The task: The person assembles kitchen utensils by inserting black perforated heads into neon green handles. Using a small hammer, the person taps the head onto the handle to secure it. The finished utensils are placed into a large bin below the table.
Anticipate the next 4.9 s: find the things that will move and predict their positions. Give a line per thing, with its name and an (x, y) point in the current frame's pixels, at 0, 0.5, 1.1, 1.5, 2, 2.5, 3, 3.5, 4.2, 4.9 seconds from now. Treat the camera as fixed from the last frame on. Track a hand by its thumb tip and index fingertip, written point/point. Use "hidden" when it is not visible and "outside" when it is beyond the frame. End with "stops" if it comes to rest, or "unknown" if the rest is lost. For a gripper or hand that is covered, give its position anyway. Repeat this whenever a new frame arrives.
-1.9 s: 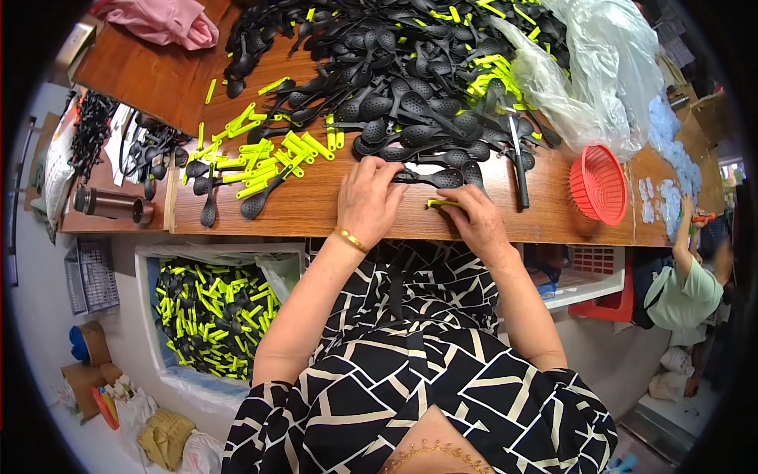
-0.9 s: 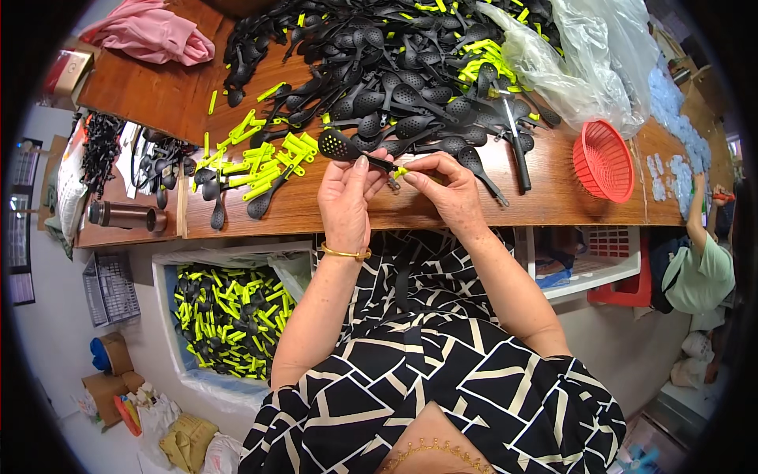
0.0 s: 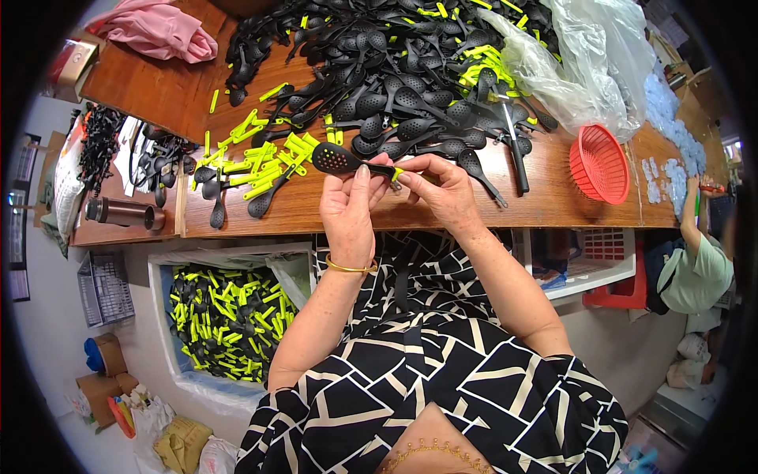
black perforated spoon head: (347, 162) (348, 237) (358, 263) (349, 233) (346, 233) (346, 235) (347, 239) (349, 238) (361, 242) (387, 218)
neon green handle base half: (399, 174) (394, 221) (366, 194) (344, 175) (347, 175) (346, 177) (346, 181) (348, 179) (365, 178) (407, 182)
neon green handle cover half: hidden hidden hidden hidden hidden hidden hidden hidden (444, 95) (404, 190)
left hand: (360, 168)/(364, 155) (332, 209)/(370, 203) (365, 231)/(373, 219) (349, 198)/(352, 190) (349, 199)/(352, 191) (348, 199)/(351, 193) (349, 203)/(351, 196) (351, 202)/(354, 195) (366, 205)/(369, 195) (401, 212)/(404, 198)
right hand: (401, 176)/(395, 169) (404, 219)/(397, 211) (384, 214)/(374, 207) (433, 119)/(425, 98) (532, 123)/(532, 118) (440, 88)/(443, 69) (434, 99)/(419, 83) (485, 89)/(477, 63) (453, 95)/(456, 91) (418, 195)/(406, 187)

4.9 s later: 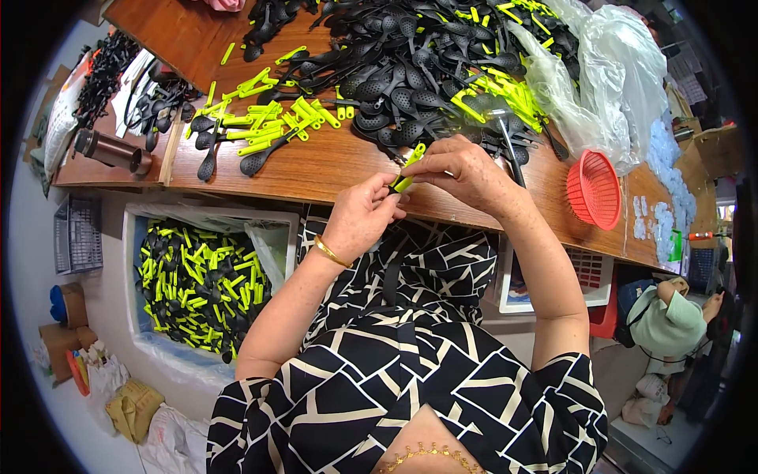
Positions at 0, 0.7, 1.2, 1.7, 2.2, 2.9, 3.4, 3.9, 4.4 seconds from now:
black perforated spoon head: (383, 199) (384, 216) (363, 257) (372, 251) (371, 251) (367, 244) (326, 238) (340, 254) (351, 218)
neon green handle base half: (410, 167) (410, 187) (379, 197) (384, 190) (385, 192) (387, 190) (337, 199) (349, 210) (371, 187)
neon green handle cover half: (407, 173) (410, 186) (379, 196) (384, 189) (385, 192) (387, 190) (337, 198) (349, 208) (371, 187)
small hammer: (509, 148) (509, 148) (516, 150) (467, 179) (425, 194) (417, 206) (531, 158) (546, 156) (404, 184)
left hand: (398, 195)/(403, 182) (402, 208)/(398, 207) (377, 215)/(381, 218) (383, 211)/(393, 223) (384, 216)/(392, 224) (379, 217)/(382, 213) (328, 221)/(336, 219) (348, 243)/(355, 233) (358, 210)/(364, 221)
right hand: (421, 181)/(410, 170) (419, 191)/(427, 160) (512, 166)/(527, 158) (486, 203)/(481, 182) (458, 218)/(454, 199) (459, 225)/(446, 207) (529, 189)/(536, 170) (534, 189)/(548, 166) (448, 211)/(435, 192)

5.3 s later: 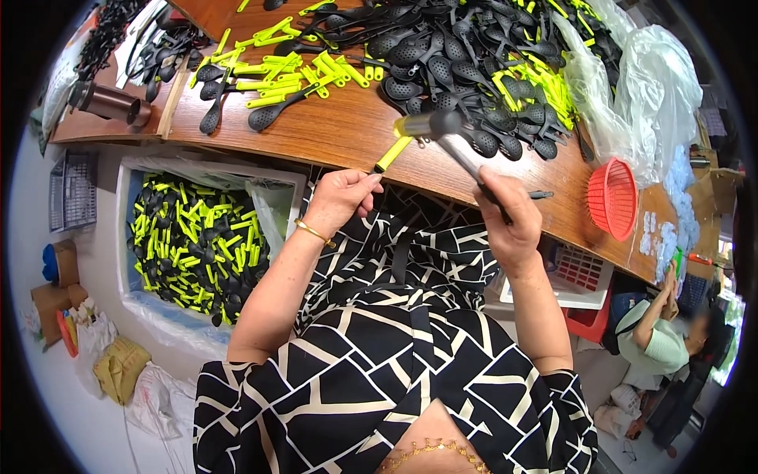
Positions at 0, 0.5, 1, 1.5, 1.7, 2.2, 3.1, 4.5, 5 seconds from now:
black perforated spoon head: (368, 184) (372, 182) (372, 181) (357, 211) (309, 199) (185, 166) (188, 159) (183, 160) (165, 197)
neon green handle base half: (394, 152) (398, 149) (398, 151) (404, 146) (330, 134) (175, 121) (187, 112) (181, 112) (157, 126)
neon green handle cover half: (394, 152) (398, 149) (398, 151) (403, 145) (330, 132) (175, 121) (186, 112) (181, 111) (155, 127)
small hammer: (468, 162) (434, 165) (472, 152) (563, 169) (508, 156) (195, 121) (137, 90) (166, 85) (353, 121)
left hand: (376, 176)/(377, 193) (381, 175)/(381, 191) (382, 175)/(385, 191) (364, 169)/(397, 182) (314, 170)/(331, 167) (181, 146)/(189, 147) (187, 138)/(195, 144) (178, 138)/(190, 142) (143, 168)/(175, 150)
right hand: (471, 197)/(465, 172) (472, 192)/(458, 169) (484, 189)/(484, 158) (553, 205)/(563, 180) (503, 203)/(510, 172) (247, 131)/(222, 104) (186, 100)/(172, 79) (213, 90)/(205, 70) (390, 160)/(384, 128)

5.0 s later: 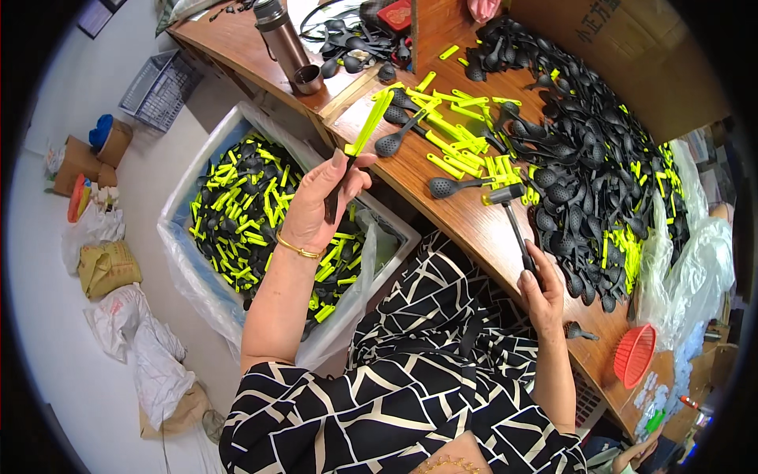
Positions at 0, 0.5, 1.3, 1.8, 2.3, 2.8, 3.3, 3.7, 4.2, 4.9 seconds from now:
black perforated spoon head: (336, 192) (430, 226) (522, 314) (526, 335) (515, 340) (504, 330) (514, 301) (517, 312) (535, 319) (520, 284)
neon green handle base half: (370, 123) (468, 153) (576, 281) (563, 326) (559, 333) (561, 326) (563, 277) (564, 283) hidden hidden
neon green handle cover half: (367, 122) (463, 150) (571, 277) (558, 322) (553, 329) (612, 316) (609, 315) (607, 322) (601, 320) (601, 320)
small hammer: (518, 233) (615, 299) (617, 331) (637, 344) stops
left hand: (335, 150)/(368, 157) (445, 199)/(460, 179) (555, 289)/(552, 307) (554, 326)/(545, 338) (554, 326)/(540, 340) (544, 321)/(535, 330) (539, 291)/(545, 292) (542, 302)/(544, 302) (543, 319)/(543, 321) (533, 278)/(534, 276)
right hand: (523, 273)/(526, 245) (599, 328)/(611, 311) (607, 342)/(620, 333) (554, 336)/(561, 320) (550, 338)/(555, 324) (616, 319)/(611, 311) (609, 323)/(612, 313) (606, 326)/(613, 316) (569, 293)/(570, 291) (598, 250)/(600, 250)

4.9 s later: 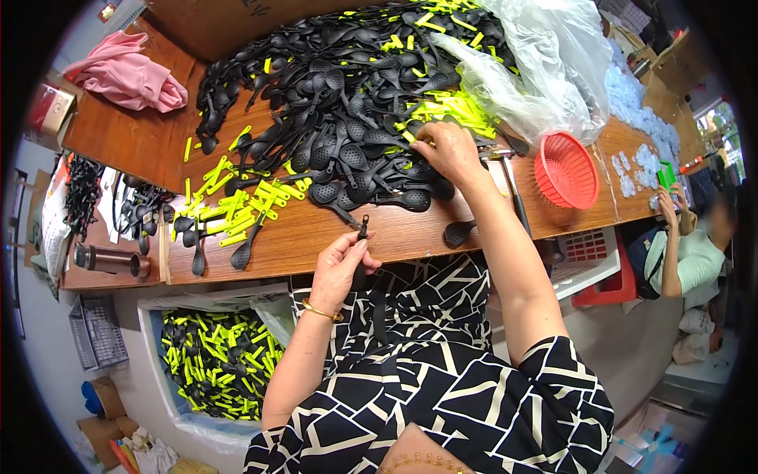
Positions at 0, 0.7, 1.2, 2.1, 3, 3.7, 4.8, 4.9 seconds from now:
black perforated spoon head: (360, 255) (352, 258) (345, 252) (344, 260) (333, 295) stops
small hammer: (513, 192) (513, 192) (513, 192) (513, 192) (513, 192) (484, 197) (346, 263) (359, 253)
neon green handle: (409, 136) (401, 128) (374, 156) (349, 246) (340, 256) (333, 249) (328, 252) (326, 251)
left hand: (363, 241)/(371, 233) (353, 245)/(360, 229) (348, 248)/(353, 236) (345, 253)/(347, 239) (337, 275)/(347, 280) (334, 265)/(348, 275) stops
right hand: (416, 145)/(421, 141) (404, 132)/(403, 124) (390, 155)/(376, 149) (362, 240)/(349, 228) (464, 223)/(459, 211) (500, 233)/(503, 205) (410, 257)/(394, 238) (415, 253)/(402, 234)

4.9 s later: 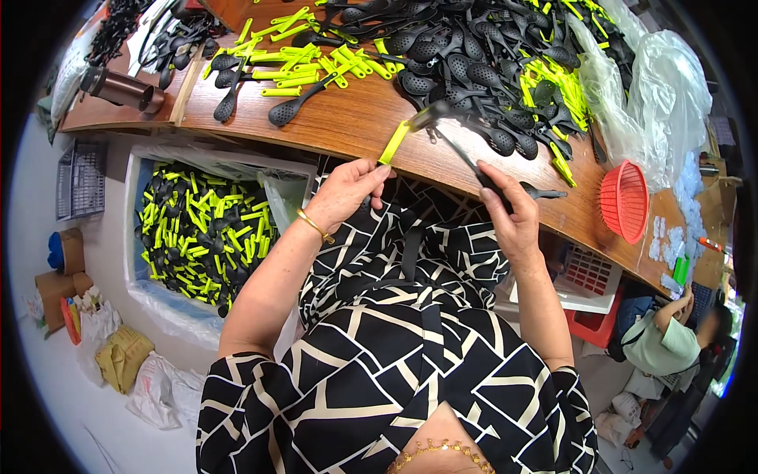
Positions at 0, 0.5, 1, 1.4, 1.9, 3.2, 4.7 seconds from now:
black perforated spoon head: (371, 192) (364, 189) (311, 180) (301, 178) (304, 182) (367, 186) (376, 180)
small hammer: (464, 158) (471, 171) (395, 141) (387, 101) (363, 137) (593, 191) (593, 187)
neon green handle: (394, 143) (385, 139) (341, 127) (339, 124) (340, 127) (418, 126) (399, 135)
left hand: (386, 167)/(393, 181) (377, 162)/(387, 171) (325, 151)/(333, 162) (321, 152)/(324, 166) (322, 153)/(326, 165) (376, 142)/(409, 169) (402, 167)/(397, 140)
right hand: (484, 191)/(482, 166) (488, 210)/(488, 186) (424, 177)/(422, 150) (417, 149)/(411, 116) (412, 166)/(393, 139) (586, 218)/(592, 203) (540, 119)/(542, 114)

